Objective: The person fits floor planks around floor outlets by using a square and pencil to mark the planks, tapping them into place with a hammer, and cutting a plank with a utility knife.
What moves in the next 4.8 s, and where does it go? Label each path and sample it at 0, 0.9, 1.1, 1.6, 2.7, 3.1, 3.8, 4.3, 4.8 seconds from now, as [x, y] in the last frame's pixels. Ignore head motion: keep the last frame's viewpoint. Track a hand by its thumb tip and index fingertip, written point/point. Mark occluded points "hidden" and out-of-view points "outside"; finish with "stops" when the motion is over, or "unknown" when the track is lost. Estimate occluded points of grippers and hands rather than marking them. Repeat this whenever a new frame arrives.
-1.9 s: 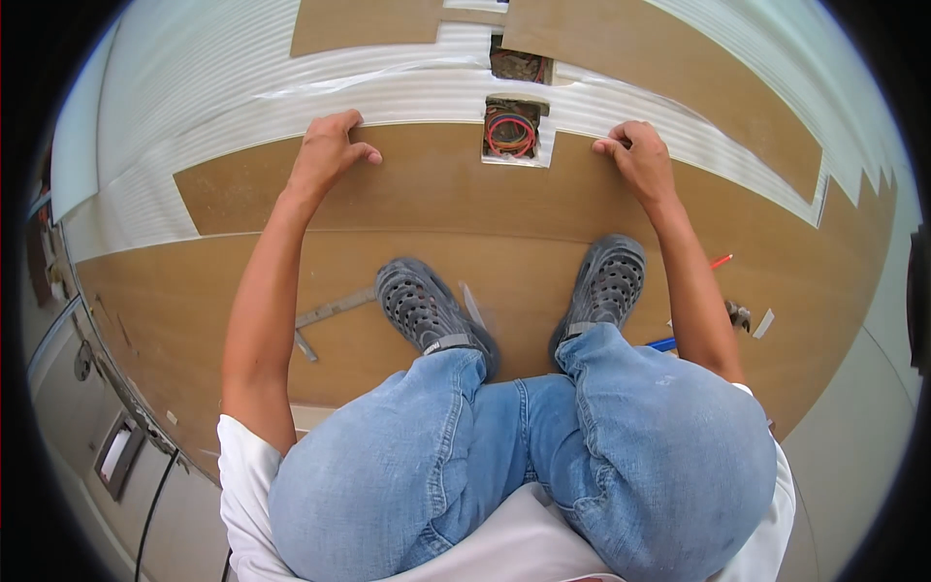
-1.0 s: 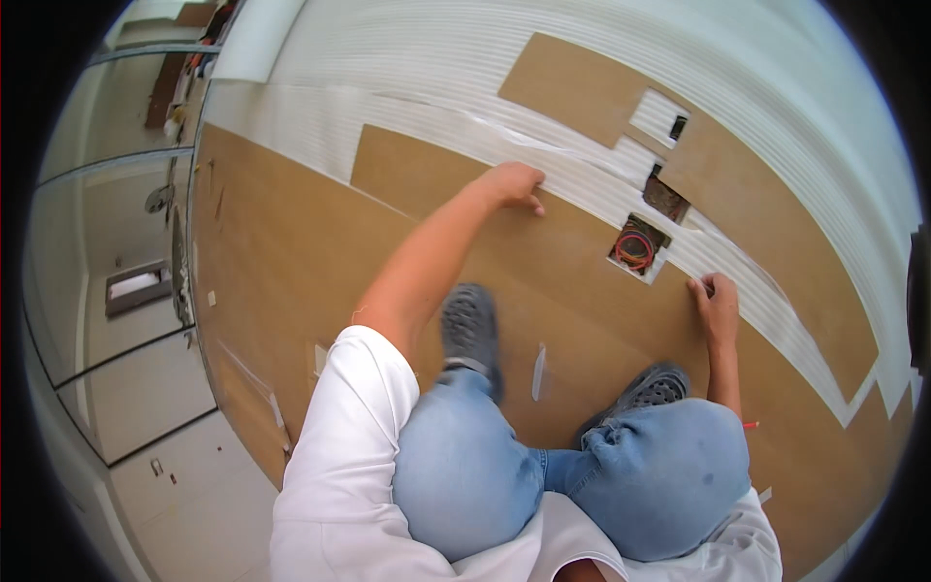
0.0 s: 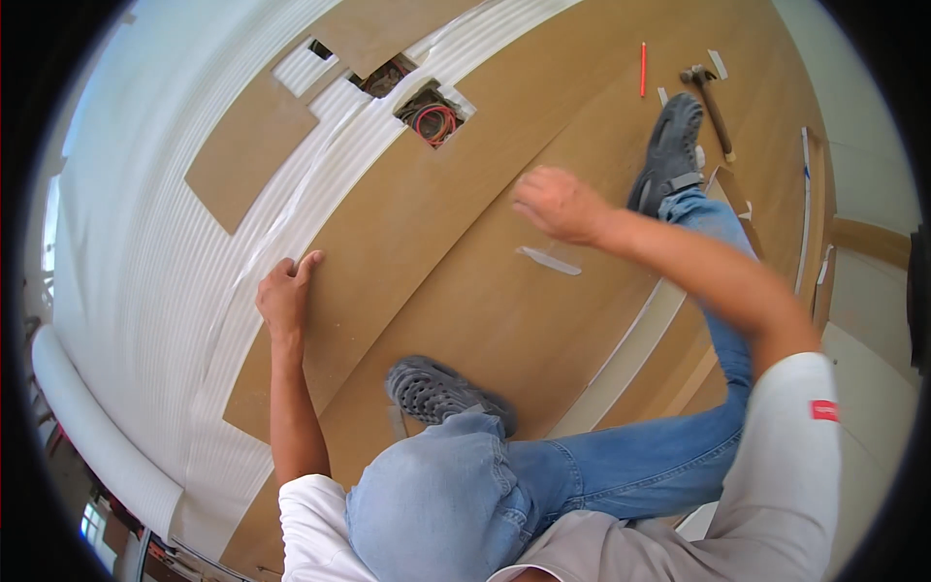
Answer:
wooden floor plank with a square notch: [429, 196] [429, 165] [433, 167] [427, 195] [401, 204] [410, 184] stops
left hand: [316, 250]/[296, 286] [288, 240]/[269, 276] [295, 241]/[276, 277] [295, 283]/[282, 314] [257, 278]/[257, 289] outside [606, 29]/outside [614, 24]/[586, 4] [347, 223]/[341, 203]
right hand: [523, 209]/[525, 202] [428, 261]/[438, 232] [461, 222]/[471, 194] [574, 128]/[570, 108] [629, 114]/[648, 105] [628, 105]/[635, 90] [623, 110]/[633, 90] [624, 108]/[632, 88] [630, 97]/[641, 83]

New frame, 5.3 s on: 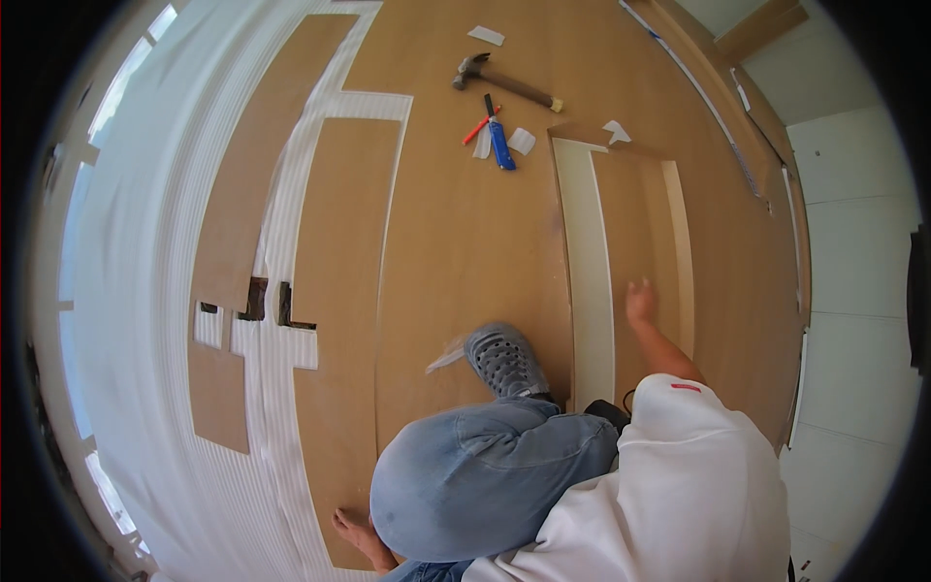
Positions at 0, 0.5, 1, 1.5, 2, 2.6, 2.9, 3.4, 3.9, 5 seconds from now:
wooden floor plank with a square notch: [345, 327] [341, 349] [340, 329] [345, 322] [347, 327] [307, 391] [243, 456] [207, 454] [291, 389] [334, 336]
uncut wooden floor plank: [647, 342] [636, 288] [625, 261] [607, 223] [681, 217] [744, 78] [537, 55] [310, 267] [344, 262] [337, 271]
left hand: [367, 515]/[336, 509] [350, 501]/[313, 497] [324, 460]/[291, 459] [300, 434]/[290, 449] [294, 439]/[298, 454] [262, 508]/[269, 522] outside outside [262, 530]/[282, 540] [280, 406]/[290, 420]
right hand: [631, 283]/[642, 276] [631, 323]/[637, 318] [593, 356]/[595, 351] [623, 356]/[628, 353] [701, 279]/[702, 269] unknown

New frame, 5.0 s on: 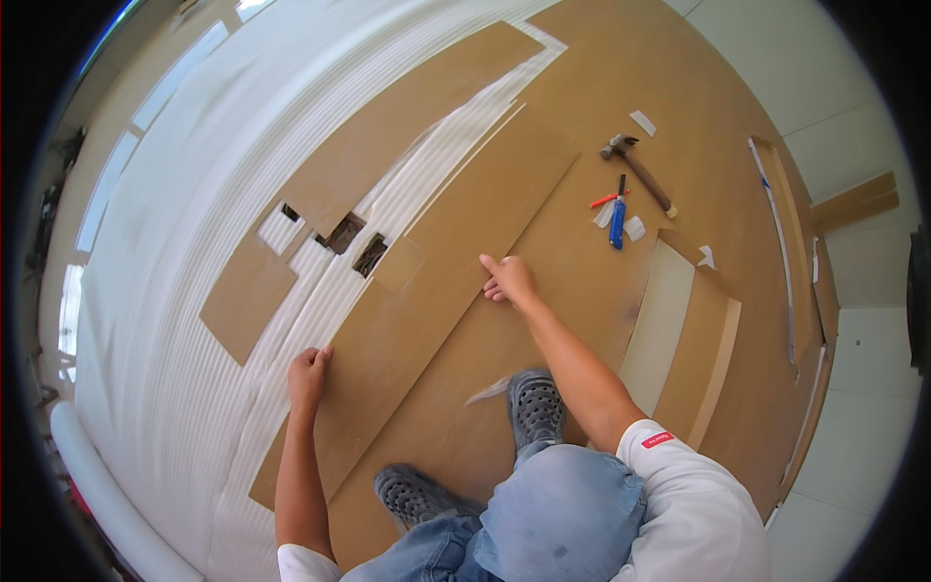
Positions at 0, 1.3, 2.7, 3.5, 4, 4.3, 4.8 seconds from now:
wooden floor plank with a square notch: [400, 317] [422, 307] [413, 314] [407, 321] [409, 319] [402, 314] [408, 307]
uncut wooden floor plank: [458, 262] [433, 279] [415, 255] [411, 256] [410, 260] [404, 262] [410, 270]
left hand: [325, 345]/[322, 364] [335, 501]/[299, 502] [278, 485]/[259, 485] [269, 485]/[259, 480] [277, 475]/[263, 479] [257, 489]/[253, 495] [291, 502]/[295, 510]
right hand: [482, 256]/[490, 275] [499, 237]/[508, 255] [447, 191]/[444, 194] [441, 199]/[437, 199] [441, 199]/[435, 200] [447, 197]/[440, 188] [543, 187]/[544, 193]

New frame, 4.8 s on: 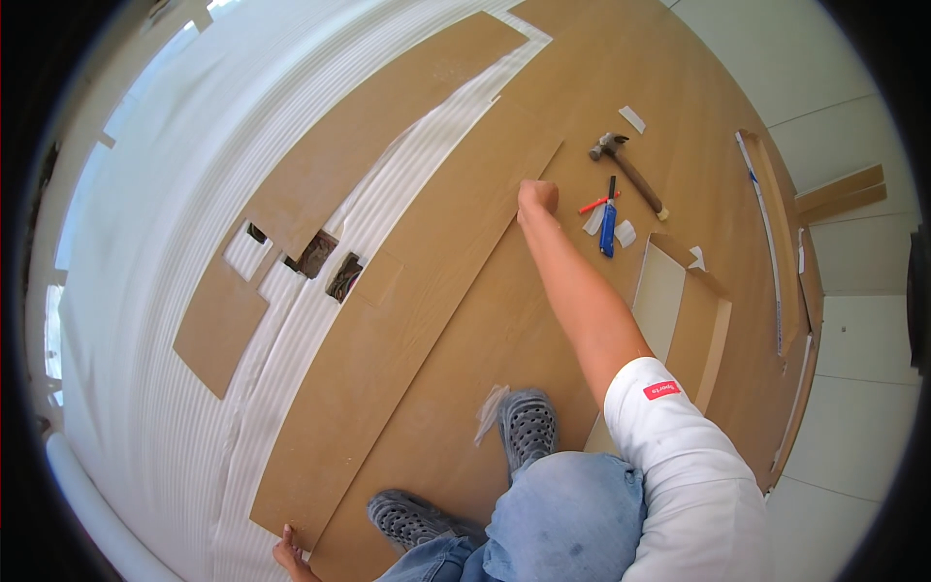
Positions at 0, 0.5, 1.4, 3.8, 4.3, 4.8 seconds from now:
red pencil: [596, 204] [596, 204] [596, 204] [410, 226] [413, 227] [428, 234]
left hand: [285, 526]/[290, 532] [287, 528]/[293, 537] [289, 497]/[271, 501] unknown
right hand: [526, 185]/[526, 191] [518, 184]/[525, 189] [604, 206]/[602, 198] [405, 224]/[409, 227] [406, 225]/[412, 229] [424, 233]/[430, 237]

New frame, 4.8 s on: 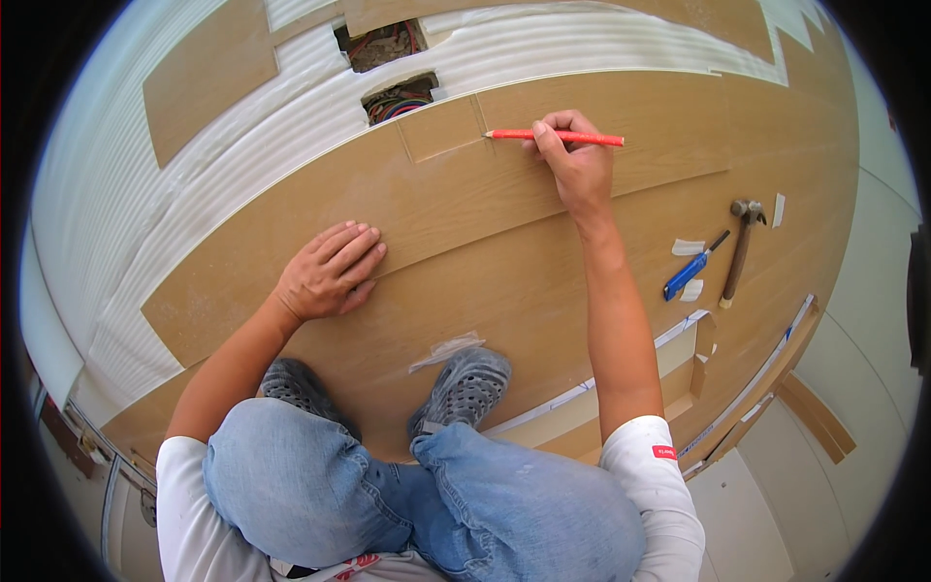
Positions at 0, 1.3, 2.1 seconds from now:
red pencil: [554, 137] [545, 112] [474, 133]
right hand: [538, 123]/[540, 131] [523, 95]/[526, 117] [449, 129]/[460, 138]

